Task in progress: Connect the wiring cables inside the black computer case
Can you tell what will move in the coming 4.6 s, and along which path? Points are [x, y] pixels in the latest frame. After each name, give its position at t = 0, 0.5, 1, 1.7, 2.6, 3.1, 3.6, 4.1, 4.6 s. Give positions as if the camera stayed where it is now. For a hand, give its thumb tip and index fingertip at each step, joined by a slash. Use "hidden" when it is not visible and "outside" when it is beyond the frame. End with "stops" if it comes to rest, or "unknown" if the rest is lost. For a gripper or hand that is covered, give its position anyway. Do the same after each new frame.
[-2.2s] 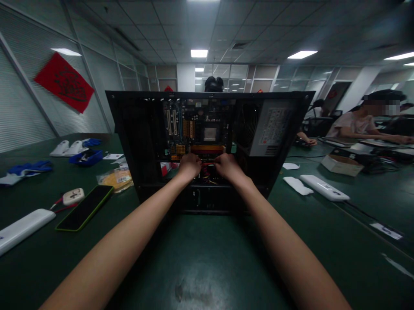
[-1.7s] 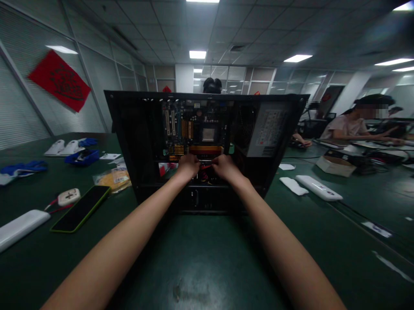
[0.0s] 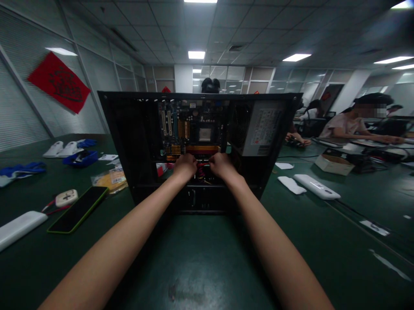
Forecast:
multicolored power cable bundle with connector: [202, 169] [202, 168] [206, 166] [206, 164] [207, 176] [206, 177] [205, 178] [204, 165] [201, 161]
left hand: [196, 162]/[196, 164] [196, 162]/[196, 163] [205, 166]/[202, 164] [205, 165]/[207, 167] [206, 172]/[206, 174] [207, 170]/[208, 173] [207, 169]/[208, 172] [205, 150]/[204, 159] [197, 148]/[201, 150]

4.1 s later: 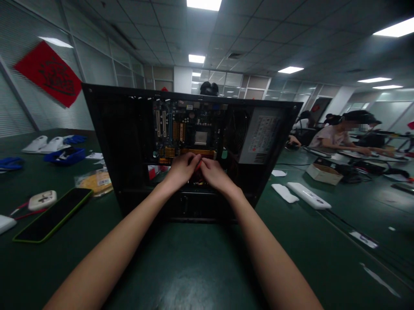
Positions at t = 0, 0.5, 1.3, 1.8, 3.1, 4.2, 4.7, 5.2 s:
multicolored power cable bundle with connector: [199, 171] [196, 167] [196, 168] [193, 165] [197, 173] stops
left hand: [200, 155]/[199, 165] [192, 153]/[196, 155] [192, 158]/[195, 165] [187, 152]/[187, 152] [191, 168]/[193, 170] stops
right hand: [201, 161]/[197, 169] [201, 156]/[198, 155] [201, 157]/[201, 156] [200, 159]/[195, 152] [204, 169]/[200, 167] stops

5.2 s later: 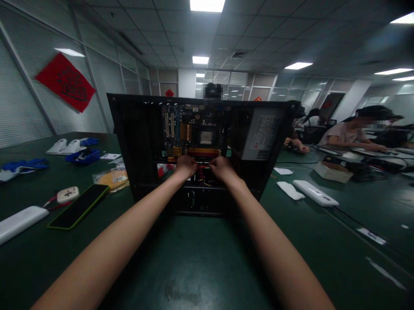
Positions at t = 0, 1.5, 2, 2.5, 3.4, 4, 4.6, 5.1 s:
multicolored power cable bundle with connector: [203, 171] [206, 167] [205, 179] [206, 180] [202, 161] [202, 162] [202, 161] [202, 168]
left hand: [196, 166]/[196, 166] [204, 170]/[207, 171] [201, 177]/[206, 179] [206, 175]/[207, 177] [197, 150]/[200, 152] [198, 151]/[202, 150] [195, 154]/[198, 150] [196, 163]/[200, 159]
right hand: [210, 166]/[207, 167] [206, 159]/[204, 162] [206, 189]/[206, 188] unknown

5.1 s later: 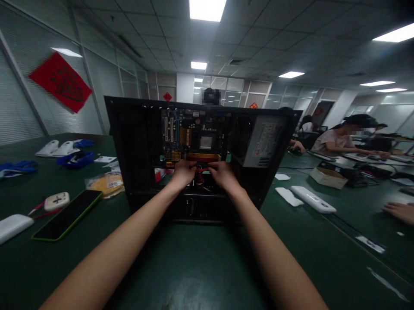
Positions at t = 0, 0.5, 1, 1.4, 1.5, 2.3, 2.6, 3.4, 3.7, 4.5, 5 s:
left hand: [195, 168]/[198, 164] [195, 166]/[197, 162] [195, 172]/[197, 173] stops

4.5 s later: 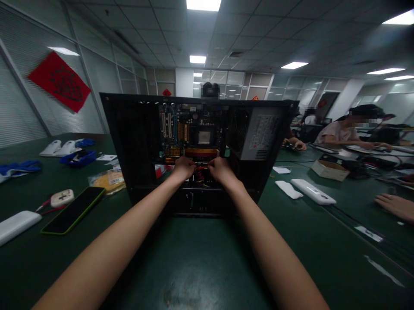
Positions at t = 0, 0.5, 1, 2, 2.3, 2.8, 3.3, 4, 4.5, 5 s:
multicolored power cable bundle with connector: [202, 171] [201, 172] [201, 172] [201, 171] [201, 172] [201, 171] [204, 170] [203, 169] [203, 165] [200, 163]
left hand: [194, 167]/[195, 168] [195, 166]/[195, 167] [194, 166]/[195, 167] [194, 165]/[194, 166] [193, 166]/[194, 166] [194, 166]/[194, 167] [202, 169]/[200, 167] [201, 171]/[200, 172] [201, 165]/[201, 161] [194, 157]/[196, 155]
right hand: [209, 167]/[206, 168] [209, 167]/[206, 167] [209, 167]/[206, 167] [209, 167]/[206, 167] [209, 166]/[206, 167] [209, 166]/[206, 167] [207, 162]/[205, 164] [205, 163]/[204, 165] [205, 161]/[201, 161] [204, 156]/[201, 156]

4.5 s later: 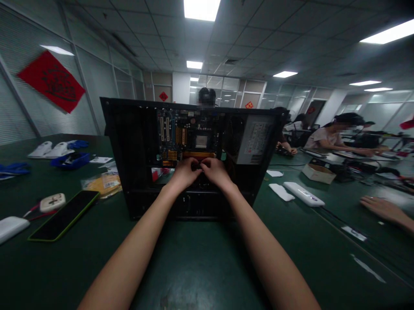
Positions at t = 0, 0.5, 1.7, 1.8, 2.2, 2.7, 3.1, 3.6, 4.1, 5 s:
left hand: [198, 169]/[199, 165] [191, 161]/[193, 159] [191, 171]/[194, 170] [191, 172]/[193, 170] [191, 171]/[192, 171] [191, 171]/[192, 173] [191, 171]/[193, 173] [190, 170]/[192, 172] [190, 170]/[192, 170] [200, 172]/[197, 170]
right hand: [202, 165]/[199, 165] [202, 159]/[198, 159] [205, 169]/[201, 168] [205, 170]/[202, 169] stops

